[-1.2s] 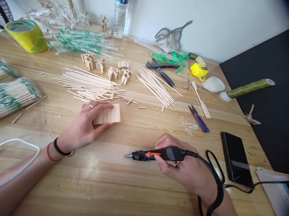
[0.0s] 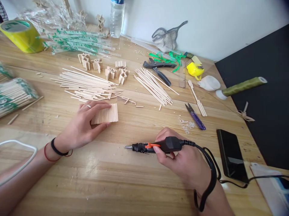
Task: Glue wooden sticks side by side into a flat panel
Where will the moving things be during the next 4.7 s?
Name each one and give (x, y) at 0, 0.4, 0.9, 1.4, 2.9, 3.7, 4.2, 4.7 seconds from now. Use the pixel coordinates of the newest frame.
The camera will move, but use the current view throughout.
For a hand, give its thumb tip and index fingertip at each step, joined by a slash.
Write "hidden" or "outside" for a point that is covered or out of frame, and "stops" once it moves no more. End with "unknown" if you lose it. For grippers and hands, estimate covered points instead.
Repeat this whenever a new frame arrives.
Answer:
right hand: (154, 145)/(161, 152) (155, 144)/(161, 150) (157, 143)/(162, 149) (158, 143)/(162, 148) (155, 142)/(159, 147) (157, 139)/(161, 144) (156, 139)/(160, 144) (155, 138)/(159, 144)

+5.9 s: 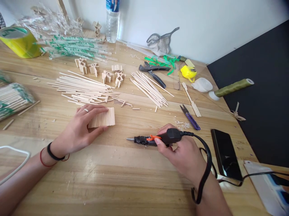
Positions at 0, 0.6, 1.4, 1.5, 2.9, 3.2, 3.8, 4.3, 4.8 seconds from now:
black hot glue gun with orange trigger: (154, 139) (154, 138) (149, 136) (150, 138) (148, 138) (148, 138) (156, 127) (155, 128) (151, 132)
right hand: (156, 136)/(159, 140) (155, 137)/(158, 140) (151, 136)/(153, 140) (150, 136)/(153, 141) (150, 137)/(151, 140) (149, 137)/(152, 141) (157, 127)/(159, 129) (156, 129)/(156, 133) (155, 131)/(155, 133)

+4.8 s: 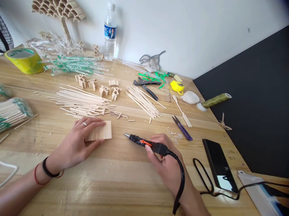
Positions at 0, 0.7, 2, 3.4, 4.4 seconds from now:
black hot glue gun with orange trigger: (146, 143) (150, 141) (149, 153) (139, 162) (138, 167)
right hand: (150, 142)/(149, 145) (152, 141)/(154, 146) (147, 152)/(151, 159) (142, 160)/(146, 169) (139, 162)/(144, 170)

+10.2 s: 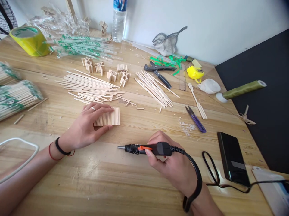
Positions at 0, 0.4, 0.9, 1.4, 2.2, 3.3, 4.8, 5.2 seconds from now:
black hot glue gun with orange trigger: (145, 149) (145, 153) (151, 145) (142, 157) (145, 156) (168, 117) (148, 122) (146, 122)
flat panel of wooden sticks: (107, 117) (107, 117) (107, 117) (107, 117) (107, 117) (102, 115) (97, 140) (89, 136)
left hand: (113, 124)/(115, 112) (113, 124)/(115, 112) (113, 124)/(115, 112) (113, 124)/(115, 112) (112, 124)/(114, 111) (104, 122)/(106, 105) (100, 153)/(107, 133) (93, 148)/(99, 124)
right hand: (147, 148)/(152, 154) (148, 149)/(154, 157) (152, 143)/(154, 150) (148, 150)/(151, 157) (148, 152)/(151, 159) (172, 132)/(159, 126) (142, 130)/(139, 124) (135, 127)/(135, 131)

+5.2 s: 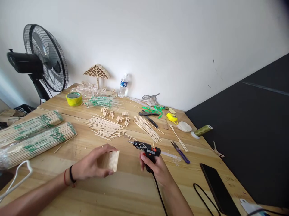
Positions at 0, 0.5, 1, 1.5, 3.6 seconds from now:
black hot glue gun with orange trigger: (148, 151) (146, 167) (140, 170) (140, 178) hidden
left hand: (113, 171)/(117, 152) (109, 174)/(118, 154) (111, 168)/(117, 145) (111, 171)/(118, 151) (111, 171)/(119, 153)
right hand: (141, 154)/(141, 159) (138, 171)/(136, 176) (134, 176)/(133, 181) (129, 181)/(134, 186) unknown

